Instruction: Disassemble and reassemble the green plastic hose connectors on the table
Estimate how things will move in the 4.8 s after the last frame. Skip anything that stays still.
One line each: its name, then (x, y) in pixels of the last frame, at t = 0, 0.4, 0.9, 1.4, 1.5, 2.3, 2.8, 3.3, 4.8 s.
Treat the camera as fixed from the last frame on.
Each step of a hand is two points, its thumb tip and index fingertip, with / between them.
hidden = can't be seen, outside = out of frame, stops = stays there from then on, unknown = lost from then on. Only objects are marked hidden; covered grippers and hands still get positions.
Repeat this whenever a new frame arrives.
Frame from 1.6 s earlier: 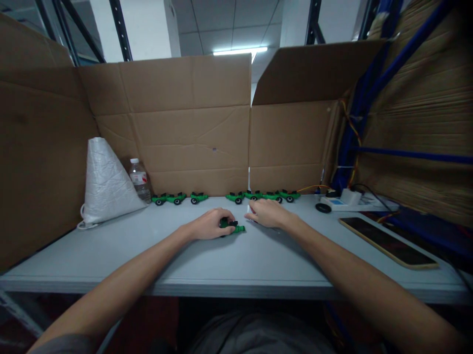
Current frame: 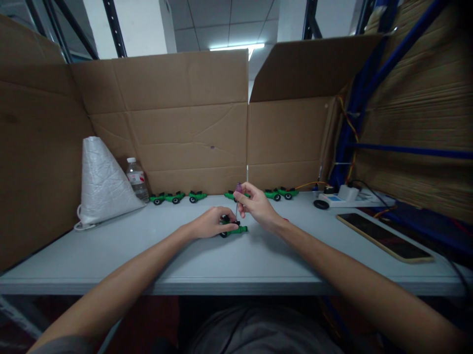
left hand: (240, 228)/(237, 225) (239, 227)/(236, 223) (240, 228)/(237, 225) (240, 227)/(237, 225) (240, 226)/(236, 224) (234, 212)/(232, 211) (234, 208)/(233, 206) (233, 203)/(233, 202) (234, 204)/(232, 199)
right hand: (234, 194)/(238, 195) (235, 193)/(239, 194) (237, 190)/(235, 196) (235, 192)/(234, 196) (235, 193)/(236, 196) (233, 204)/(237, 204) (235, 203)/(239, 209) (235, 203)/(239, 208) (234, 200)/(238, 207)

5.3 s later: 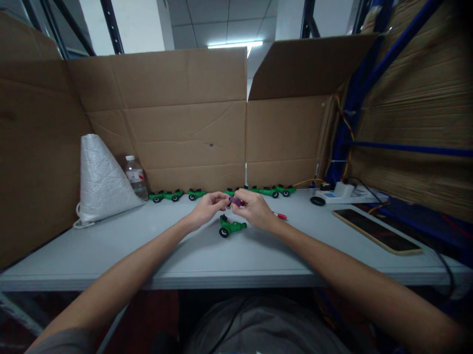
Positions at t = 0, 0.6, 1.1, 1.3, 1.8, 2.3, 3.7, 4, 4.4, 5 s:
purple-handled screwdriver: (236, 202) (236, 195) (237, 198) (239, 197) (242, 211) (242, 200) (246, 193) (242, 196) stops
small black valve knob: hidden hidden hidden hidden (229, 208) (235, 220) (238, 224) stops
left hand: (232, 201)/(232, 201) (232, 206)/(233, 196) (231, 199)/(229, 209) (228, 198)/(226, 207) (232, 211)/(231, 208) (233, 220)/(226, 215) (241, 231)/(237, 223) (242, 231)/(236, 224) stops
right hand: (234, 205)/(237, 208) (233, 200)/(236, 206) (232, 202)/(239, 205) (235, 201)/(241, 203) (240, 215)/(245, 219) (238, 201)/(241, 206) (240, 189)/(239, 191) (234, 195)/(235, 197) (234, 189)/(232, 200) (232, 191)/(233, 202)

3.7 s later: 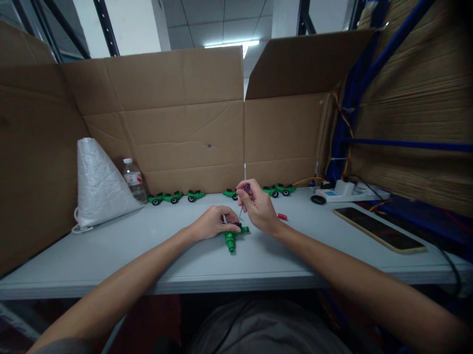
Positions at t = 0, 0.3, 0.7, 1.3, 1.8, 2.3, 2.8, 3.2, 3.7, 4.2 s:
purple-handled screwdriver: (245, 194) (241, 196) (238, 197) (238, 197) (239, 196) (235, 198) (232, 198) (236, 196) stops
right hand: (239, 190)/(238, 192) (233, 195)/(235, 197) (233, 190)/(232, 201) (231, 193)/(233, 203) (231, 193)/(234, 202) (231, 193)/(230, 207) (229, 199)/(227, 213) (235, 193)/(229, 208) (230, 197)/(232, 192) (235, 191)/(232, 197)

